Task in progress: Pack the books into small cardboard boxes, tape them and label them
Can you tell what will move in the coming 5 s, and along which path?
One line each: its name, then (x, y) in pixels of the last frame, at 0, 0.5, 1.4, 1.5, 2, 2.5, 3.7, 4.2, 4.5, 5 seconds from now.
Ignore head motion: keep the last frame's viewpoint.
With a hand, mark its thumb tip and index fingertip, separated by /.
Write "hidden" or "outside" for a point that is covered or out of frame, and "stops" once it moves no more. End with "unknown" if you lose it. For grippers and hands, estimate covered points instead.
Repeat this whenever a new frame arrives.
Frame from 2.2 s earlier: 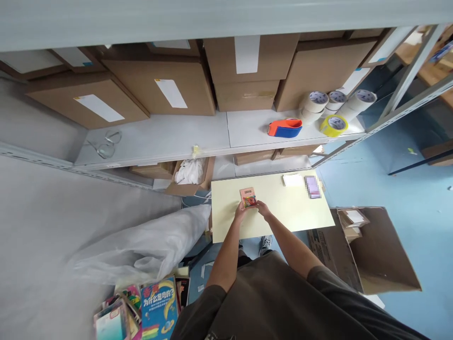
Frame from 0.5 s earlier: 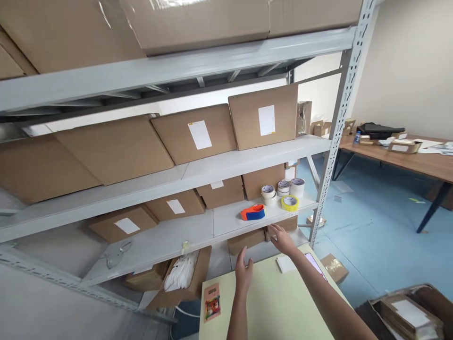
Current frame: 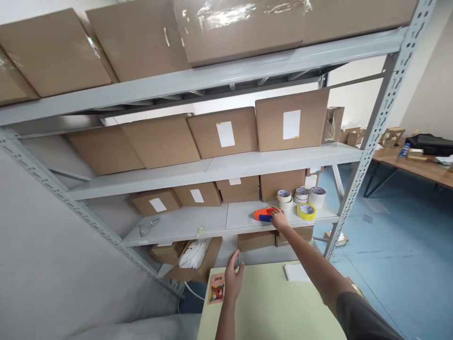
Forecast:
orange and blue tape dispenser: (265, 215) (268, 236) (333, 324) (335, 328) stops
left hand: (243, 261)/(240, 251) (231, 275)/(232, 265) (260, 324)/(257, 310) (261, 325)/(257, 310) outside unknown
right hand: (272, 219)/(268, 214) (277, 244)/(273, 243) outside/(334, 330) outside/(340, 332) (279, 328)/(276, 309) outside unknown

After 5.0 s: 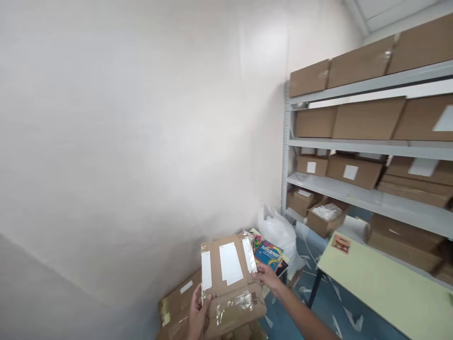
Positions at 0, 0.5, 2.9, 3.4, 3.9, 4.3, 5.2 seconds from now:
small cardboard box with white labels: (231, 281) (317, 247) (405, 255) (401, 260) (394, 263) (395, 259) (387, 252)
left hand: (210, 293)/(204, 281) (296, 247)/(288, 236) (399, 246)/(390, 243) (387, 240)/(378, 234) unknown
right hand: (254, 275)/(254, 273) (345, 258)/(344, 259) (423, 273)/(416, 274) (431, 281)/(437, 279) (430, 280)/(433, 276) (429, 282)/(426, 275) (403, 264)/(423, 266)

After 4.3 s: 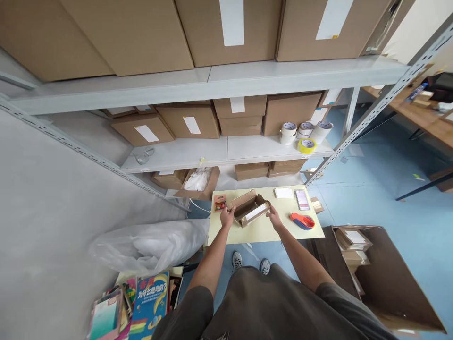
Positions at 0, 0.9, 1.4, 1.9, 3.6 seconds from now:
left hand: (234, 207)/(232, 209) (236, 205)/(231, 196) (240, 218)/(236, 195) (239, 206)/(235, 192) unknown
right hand: (266, 213)/(265, 204) (254, 210)/(262, 199) (253, 214)/(258, 199) (254, 217)/(255, 210) (260, 213)/(268, 206)

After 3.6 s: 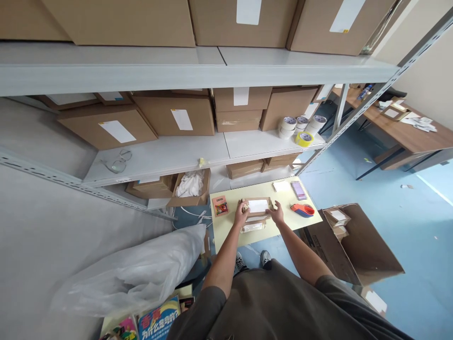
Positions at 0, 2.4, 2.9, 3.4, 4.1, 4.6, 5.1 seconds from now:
orange and blue tape dispenser: (302, 210) (264, 204) (266, 204) (269, 201) (272, 201) stops
right hand: (267, 209)/(273, 200) (267, 209)/(266, 203) (269, 210)/(268, 202) (272, 207)/(269, 199) (272, 201)/(273, 202) stops

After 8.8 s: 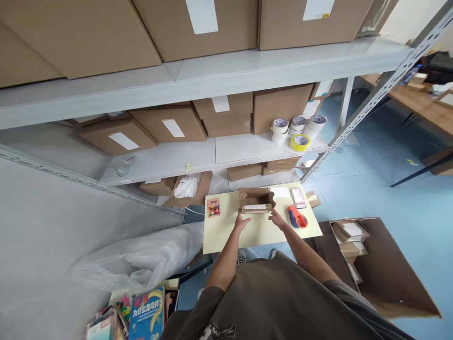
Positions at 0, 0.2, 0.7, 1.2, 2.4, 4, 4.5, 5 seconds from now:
small cardboard box with white labels: (256, 200) (256, 200) (257, 203) (253, 201) (260, 191) stops
white foam wrapping sheet: hidden hidden hidden hidden hidden (151, 268) (115, 296) (178, 257)
left hand: (251, 218)/(241, 207) (243, 207)/(238, 198) (250, 213)/(249, 216) (246, 214)/(239, 201) (200, 226)/(191, 219) (135, 296)/(133, 291) (121, 288)/(101, 288) (169, 251)/(166, 252)
right hand: (269, 218)/(267, 207) (272, 207)/(271, 197) (267, 211)/(265, 204) (264, 212)/(262, 193) (229, 208)/(226, 197) (160, 262)/(156, 262) (122, 279)/(117, 283) (198, 234)/(191, 232)

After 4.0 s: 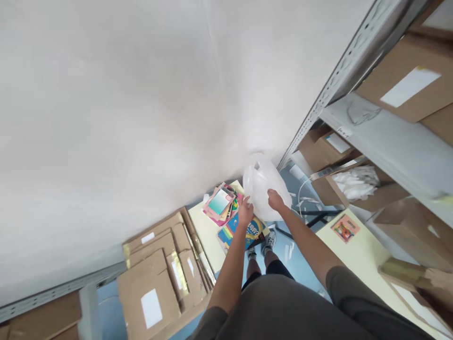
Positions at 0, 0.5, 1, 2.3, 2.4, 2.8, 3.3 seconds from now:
white foam wrapping sheet: (265, 195) (272, 207) (332, 249) (382, 298) (380, 296) (372, 294) (372, 292)
left hand: (252, 203)/(250, 196) (264, 197)/(258, 180) (320, 227)/(317, 224) (357, 249)/(360, 237) (352, 253)/(357, 244) (335, 273)/(339, 256) (342, 247)/(343, 233)
right hand: (271, 198)/(266, 192) (290, 207)/(282, 202) (364, 258)/(361, 247) unknown

